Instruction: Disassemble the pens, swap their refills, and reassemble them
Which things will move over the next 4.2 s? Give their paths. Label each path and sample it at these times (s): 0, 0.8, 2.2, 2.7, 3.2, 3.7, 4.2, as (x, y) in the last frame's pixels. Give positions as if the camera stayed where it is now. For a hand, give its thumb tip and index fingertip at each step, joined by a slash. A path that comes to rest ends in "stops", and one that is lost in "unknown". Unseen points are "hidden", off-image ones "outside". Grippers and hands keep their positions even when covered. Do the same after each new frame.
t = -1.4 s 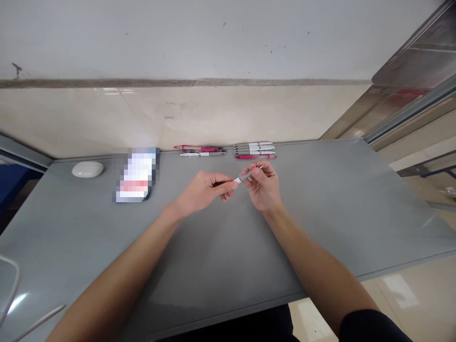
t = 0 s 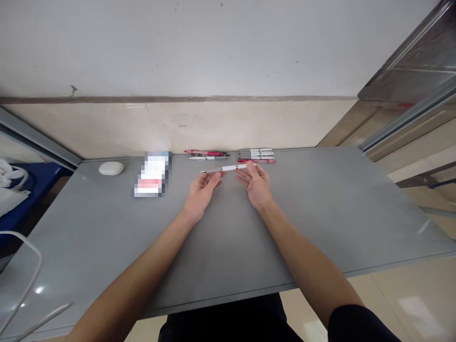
white pen with gray grip: (228, 168) (250, 171) stops
left hand: (220, 175)/(221, 173) (221, 188)/(219, 172) unknown
right hand: (250, 162)/(247, 165) (274, 162)/(264, 169) (272, 163)/(267, 170) stops

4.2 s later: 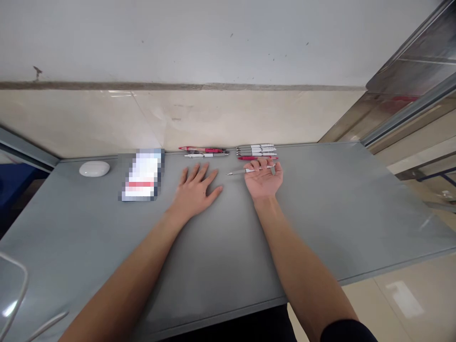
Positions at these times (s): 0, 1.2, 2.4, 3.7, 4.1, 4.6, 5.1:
white pen with gray grip: (252, 170) (253, 172) (244, 172) (256, 160) (255, 161) (255, 161) (261, 160)
left hand: (220, 188)/(217, 171) (220, 188)/(217, 171) (225, 180)/(227, 177) (224, 183)/(221, 171) unknown
right hand: (276, 162)/(272, 167) (279, 163)/(272, 169) (284, 148)/(263, 156) (258, 161)/(251, 161) (260, 160)/(252, 162) (259, 160)/(251, 161) (228, 185)/(223, 177)

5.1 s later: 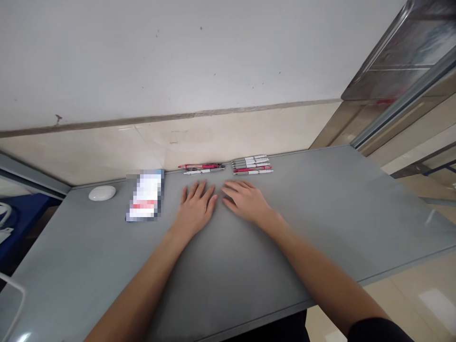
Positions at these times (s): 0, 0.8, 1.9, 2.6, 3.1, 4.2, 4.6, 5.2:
red pen barrel: (190, 166) (190, 166) hidden (206, 200) (214, 204) (218, 209) (217, 212) (218, 205)
red pen grip section: (211, 166) (211, 166) (214, 167) (214, 174) (224, 181) (228, 187) stops
left hand: (215, 198)/(215, 187) (209, 198)/(208, 185) (203, 171)/(210, 169) (213, 182)/(214, 177) (222, 188)/(223, 186) (226, 197)/(227, 206) stops
right hand: (226, 198)/(221, 191) (223, 203)/(219, 191) (223, 203)/(220, 191) (225, 190)/(220, 180) (229, 172)/(226, 171) (230, 180)/(234, 179) stops

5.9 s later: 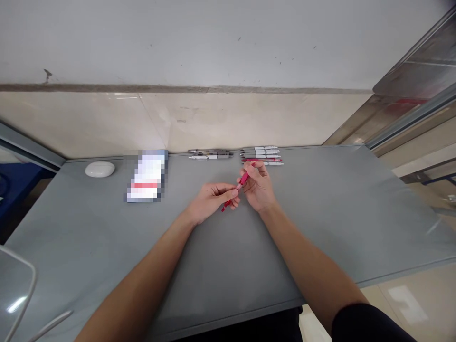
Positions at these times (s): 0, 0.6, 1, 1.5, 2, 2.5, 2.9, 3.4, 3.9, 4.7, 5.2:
right hand: (248, 168)/(254, 168) (247, 166)/(249, 164) (248, 165)/(250, 165) (249, 166)/(252, 167) (247, 167)/(250, 168) (248, 166)/(252, 166) (248, 166)/(247, 160) stops

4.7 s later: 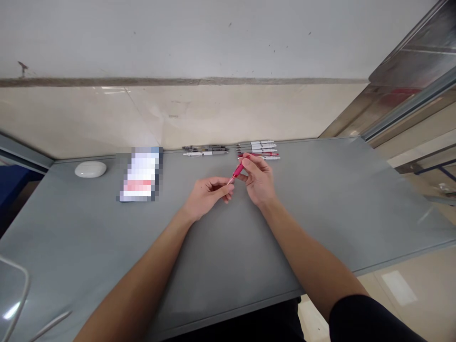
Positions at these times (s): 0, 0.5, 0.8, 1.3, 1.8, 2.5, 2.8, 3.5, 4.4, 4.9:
red pen barrel: (226, 188) (225, 194) (225, 195) (224, 193) (221, 195) (216, 196) (212, 188) (203, 181) (203, 182) (215, 191)
red pen grip section: (239, 169) (240, 169) (240, 170) (240, 170) (244, 165) (257, 142) (243, 148) hidden (222, 157) (222, 157)
red ink refill: hidden hidden hidden hidden (231, 183) (227, 177) (214, 169) (200, 162) (203, 161) (224, 174)
left hand: (233, 187)/(235, 185) (233, 186)/(235, 186) (233, 186)/(236, 190) (234, 187)/(235, 186) (229, 184)/(239, 188) (225, 181)/(231, 182) (214, 174)/(220, 168) (200, 168)/(206, 162) (205, 168)/(209, 163) (221, 181)/(225, 176)
right hand: (244, 161)/(246, 159) (245, 160)/(244, 156) (244, 161)/(244, 157) (244, 161)/(244, 156) (249, 158)/(246, 153) (264, 135)/(264, 130) (247, 139)/(244, 136) (217, 154)/(214, 157) (224, 156)/(221, 152) (239, 166)/(237, 163)

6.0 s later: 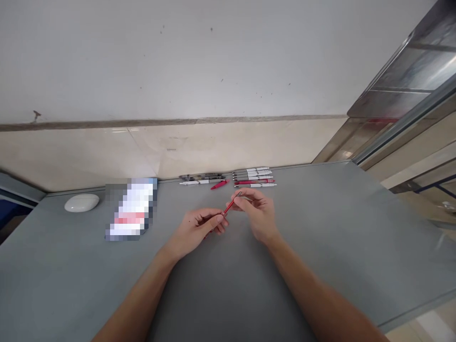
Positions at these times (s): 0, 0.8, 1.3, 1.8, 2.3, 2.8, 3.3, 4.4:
red pen barrel: (215, 223) (201, 212) (205, 213) (209, 210) (209, 208) (206, 207) (205, 207) (209, 209)
left hand: (224, 216)/(228, 222) (199, 201)/(204, 195) (202, 202)/(205, 195) (208, 203)/(210, 194) (206, 203)/(206, 196) (203, 202)/(203, 194) (203, 202)/(204, 192) (206, 204)/(206, 196)
right hand: (236, 198)/(237, 195) (236, 190)/(232, 184) (232, 193)/(228, 189) (234, 193)/(230, 188) (235, 193)/(232, 187) (236, 192)/(235, 187) (235, 194)/(232, 188) (234, 195)/(233, 190)

